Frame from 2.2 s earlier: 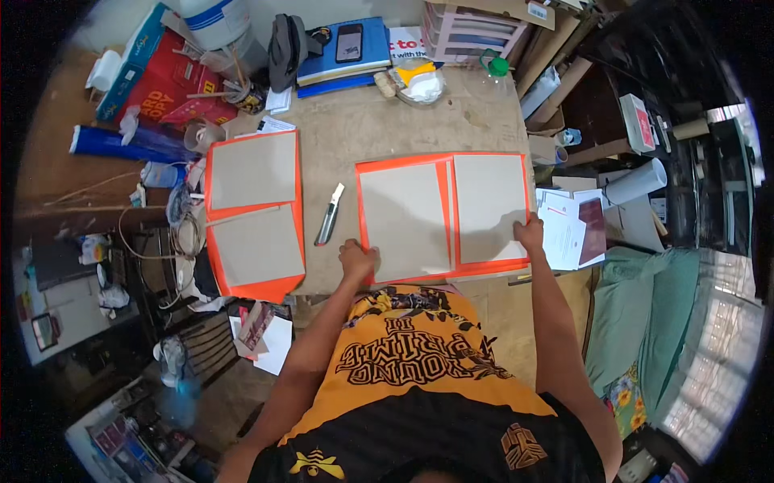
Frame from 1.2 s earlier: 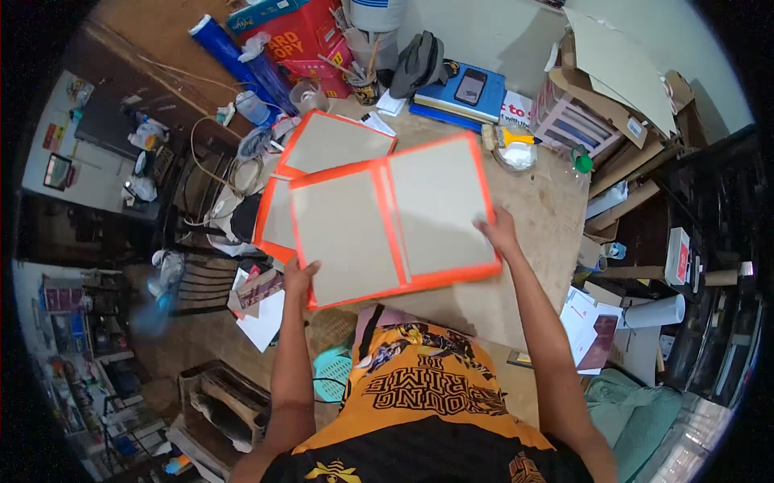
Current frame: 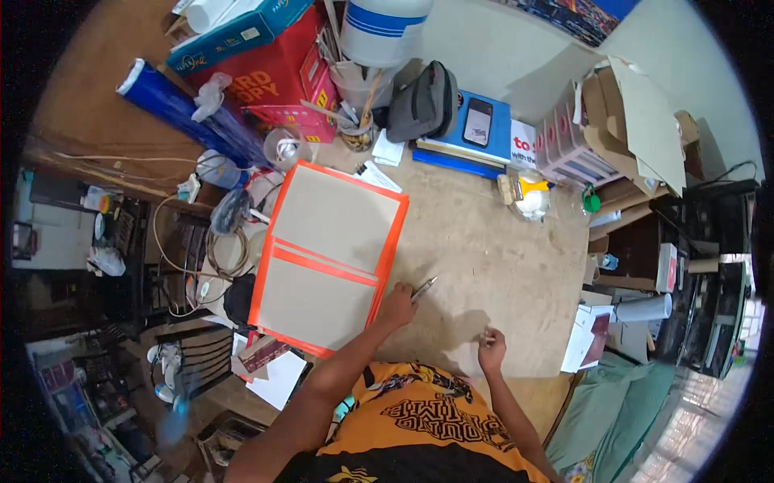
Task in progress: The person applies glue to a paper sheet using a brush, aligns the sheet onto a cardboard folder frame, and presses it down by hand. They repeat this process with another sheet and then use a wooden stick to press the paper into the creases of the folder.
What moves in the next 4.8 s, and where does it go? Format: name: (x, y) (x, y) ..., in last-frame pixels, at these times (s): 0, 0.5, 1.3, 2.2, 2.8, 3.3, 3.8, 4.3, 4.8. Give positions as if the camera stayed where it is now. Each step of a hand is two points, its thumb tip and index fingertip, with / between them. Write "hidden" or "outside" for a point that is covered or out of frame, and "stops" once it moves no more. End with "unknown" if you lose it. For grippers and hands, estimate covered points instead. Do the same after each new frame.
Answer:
utility knife: (422, 290) (332, 187) (338, 155) (338, 155) hidden hidden hidden hidden hidden
orange sheet with tan backing: (327, 264) (327, 264) (335, 273) (324, 271) (355, 276) (497, 315) (495, 312) (448, 294) (473, 298)
grey cardboard panel: (314, 304) (314, 304) (314, 304) (298, 328) (333, 341) (491, 352) (498, 354) (529, 345) (556, 359)
grey cardboard panel: (336, 217) (336, 217) (328, 216) (322, 241) (386, 264) (553, 342) (552, 347) (564, 341) (564, 321)
thin cardboard strip: (327, 261) (327, 261) (327, 261) (311, 278) (356, 299) (521, 341) (525, 342) (531, 331) (537, 320)
left hand: (415, 302)/(409, 291) (333, 194)/(339, 217) (314, 255)/(310, 249) (345, 353)/(343, 356) (338, 357)/(336, 358) (402, 344)/(399, 344) (435, 329)/(414, 322) (466, 314)/(462, 315) (495, 321)/(482, 313)
right hand: (483, 336)/(488, 328) (451, 293)/(451, 286) (403, 209)/(411, 207) (419, 191)/(419, 198) (451, 233)/(452, 230) (546, 345)/(548, 347) (524, 345)/(543, 334) (535, 335)/(544, 332) (536, 342)/(542, 332)

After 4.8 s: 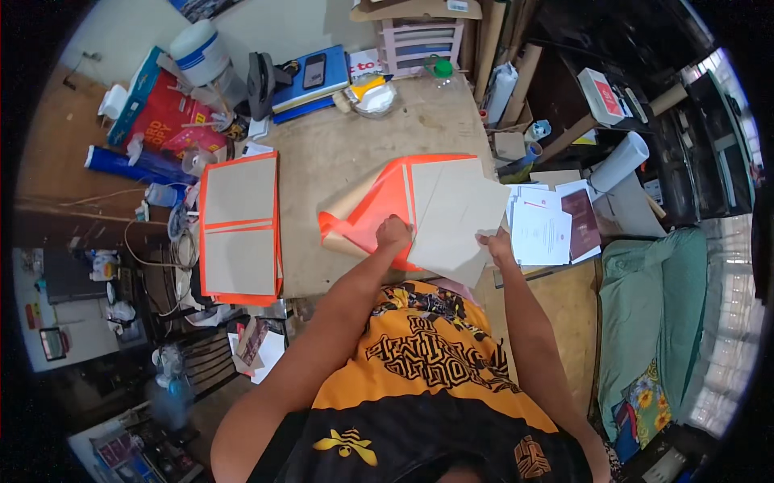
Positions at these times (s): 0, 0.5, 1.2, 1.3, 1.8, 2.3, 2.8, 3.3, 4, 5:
orange sheet with tan backing: (375, 211) (377, 208) (408, 208) (415, 216) (506, 147) (332, 228) (332, 231) (338, 246) (330, 231) (323, 195)
grey cardboard panel: (457, 226) (463, 230) (492, 234) (502, 245) (557, 215) (395, 214) stops
grey cardboard panel: (438, 179) (443, 181) (481, 177) (494, 191) (566, 141) (355, 177) (350, 182) stops
thin cardboard strip: (409, 196) (409, 196) hidden hidden hidden (408, 143) (418, 170) stops
left hand: (410, 227)/(396, 225) (404, 213)/(396, 212) (430, 206)/(424, 213) (442, 236)/(434, 224) (462, 163)/(456, 153) (353, 263)/(354, 264) (353, 262)/(358, 261) (329, 278)/(321, 284) (320, 207)/(316, 219) (321, 209)/(306, 195)
right hand: (477, 236)/(483, 224) (479, 240)/(483, 227) (512, 238)/(521, 237) (522, 255)/(527, 254) (577, 231)/(575, 223) (423, 209)/(429, 197) (464, 221)/(465, 214) (473, 248)/(483, 236) (468, 192)/(476, 206) (455, 189)/(465, 168)

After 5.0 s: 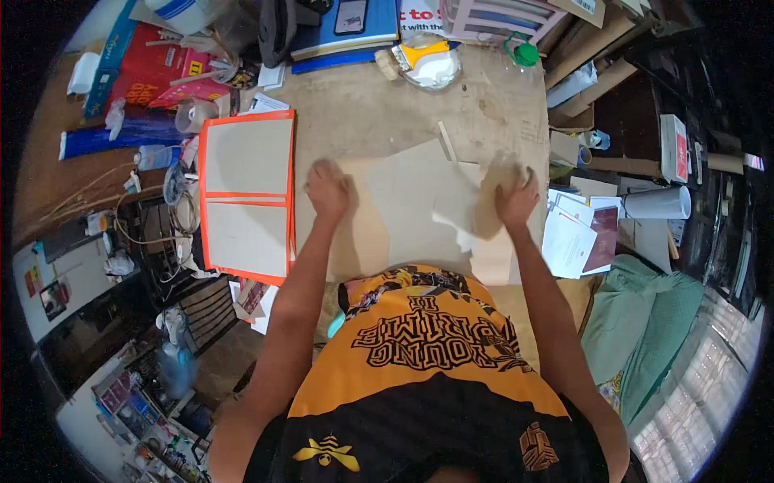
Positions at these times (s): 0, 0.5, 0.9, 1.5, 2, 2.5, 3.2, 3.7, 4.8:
grey cardboard panel: (429, 217) (429, 217) (424, 203) (415, 201) (430, 206) (387, 190) (434, 192) (435, 172) (434, 179)
grey cardboard panel: (393, 167) (393, 167) (370, 170) (446, 158) (470, 176) (496, 192) stops
thin cardboard strip: (447, 142) (447, 142) (448, 128) (445, 130) (463, 148) (503, 163) stops
left hand: (344, 181)/(328, 163) (374, 231)/(361, 200) (389, 215)/(375, 210) (382, 211)/(381, 203) (391, 213)/(391, 207) (361, 212)/(362, 204) (417, 214)/(398, 190) (404, 216)/(390, 196) (412, 55)/(410, 44)
right hand: (499, 188)/(516, 169) (481, 198)/(496, 175) (453, 201)/(474, 177) (473, 183)/(474, 185) (485, 190)/(496, 196) (471, 218)/(481, 202) (458, 237)/(460, 230) (462, 214)/(467, 218) (455, 222)/(459, 217)

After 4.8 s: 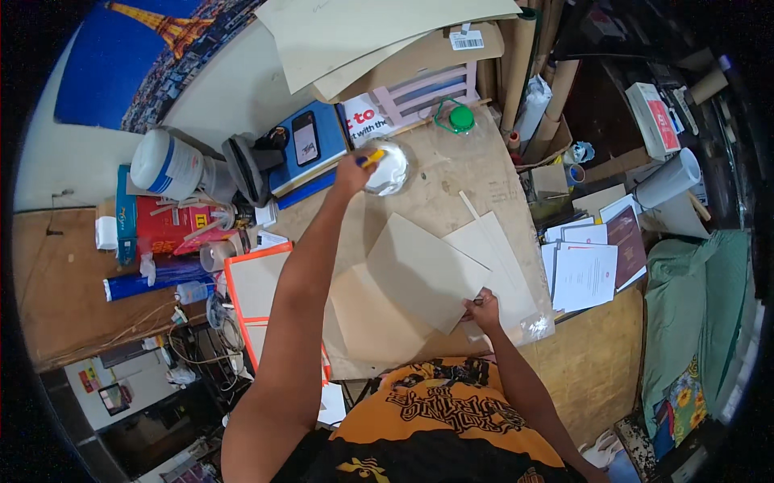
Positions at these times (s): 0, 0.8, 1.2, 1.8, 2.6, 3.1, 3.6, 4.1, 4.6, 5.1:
grey cardboard panel: (428, 272) (428, 270) (427, 268) (432, 293) (435, 301) (439, 298) (432, 300) (428, 297) (428, 303) (420, 283)
yellow-handled brush: (371, 158) (346, 161) (354, 190) (335, 301) (379, 314) (422, 308) (382, 344) (392, 333) (399, 297) (366, 356)
left hand: (374, 162)/(370, 151) (351, 167)/(352, 153) (351, 193)/(354, 179) (336, 275)/(341, 268) (390, 307)/(388, 303) (428, 302)/(421, 291) (408, 344)/(399, 328) (405, 323)/(393, 317) (411, 292)/(405, 285) (377, 342)/(373, 332)
right hand: (464, 300)/(467, 294) (466, 297)/(471, 294) (466, 295)/(470, 292) (480, 298)/(480, 289) (474, 298)/(479, 296) (474, 299)/(476, 296) (475, 298)/(482, 298) (471, 295)/(478, 295) (469, 302)/(476, 302) (475, 294)/(476, 290)

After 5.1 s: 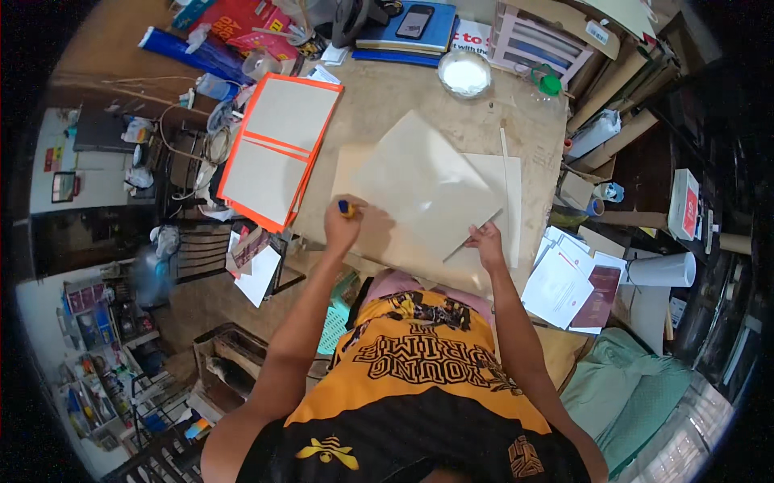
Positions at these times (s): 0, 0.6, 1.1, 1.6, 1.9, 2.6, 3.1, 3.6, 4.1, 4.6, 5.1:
grey cardboard panel: (426, 187) (437, 206) (430, 203) (426, 206) (416, 205) (421, 205) (413, 206) (430, 208) (423, 207) (414, 161) (396, 108)
yellow-handled brush: (348, 209) (347, 171) (366, 126) (357, 214) (389, 230) (449, 213) (427, 183) (396, 193) (338, 199) (332, 221) (337, 224)
left hand: (357, 213)/(360, 201) (352, 189)/(355, 176) (376, 131)/(371, 123) (364, 216)/(363, 206) (384, 234)/(386, 218) (447, 218)/(453, 206) (426, 185)/(423, 181) (405, 197)/(404, 194) (349, 197)/(345, 194) (328, 212)/(345, 203) (333, 215)/(353, 209)
right hand: (468, 226)/(469, 225) (524, 204)/(510, 189) (473, 226)/(470, 220) (470, 236)/(475, 239) (463, 235)/(469, 238) (466, 240)/(468, 239) (458, 235)/(458, 232) (468, 236)/(472, 238) (469, 235)/(471, 236) (465, 195)/(462, 188) (457, 137)/(460, 138)

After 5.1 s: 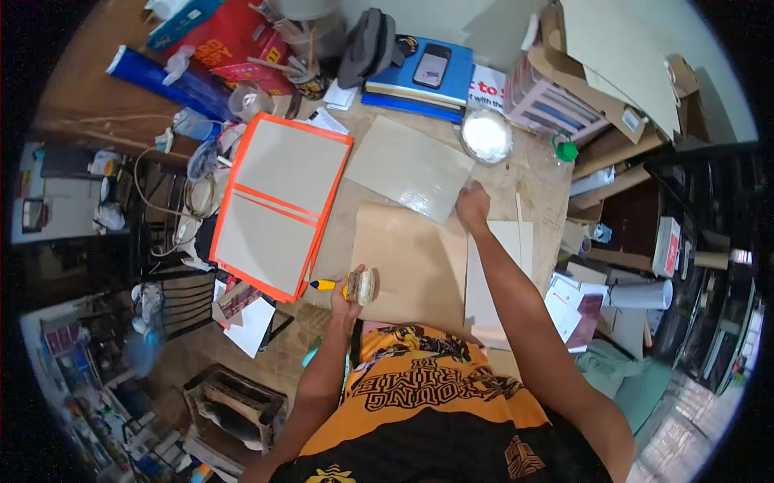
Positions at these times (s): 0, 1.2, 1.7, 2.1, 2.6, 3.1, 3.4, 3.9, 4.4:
thin cardboard strip: (520, 229) (505, 257) stops
yellow-handled brush: (347, 286) (342, 267) (362, 243) (475, 119) (464, 118) (466, 119) (448, 111) (495, 246) (522, 208)
left hand: (343, 278)/(361, 268) (347, 256)/(358, 252) (366, 234)/(373, 232) (484, 125)/(475, 121) (462, 126)/(459, 118) (470, 128)/(465, 117) (449, 124)/(441, 110) (492, 260)/(494, 249) (519, 221)/(516, 210)
right hand: (467, 194)/(468, 193) (476, 303)/(485, 283) (470, 307)/(485, 281) (471, 304)/(480, 285) (471, 301)/(480, 285) (465, 309)/(481, 285) stops

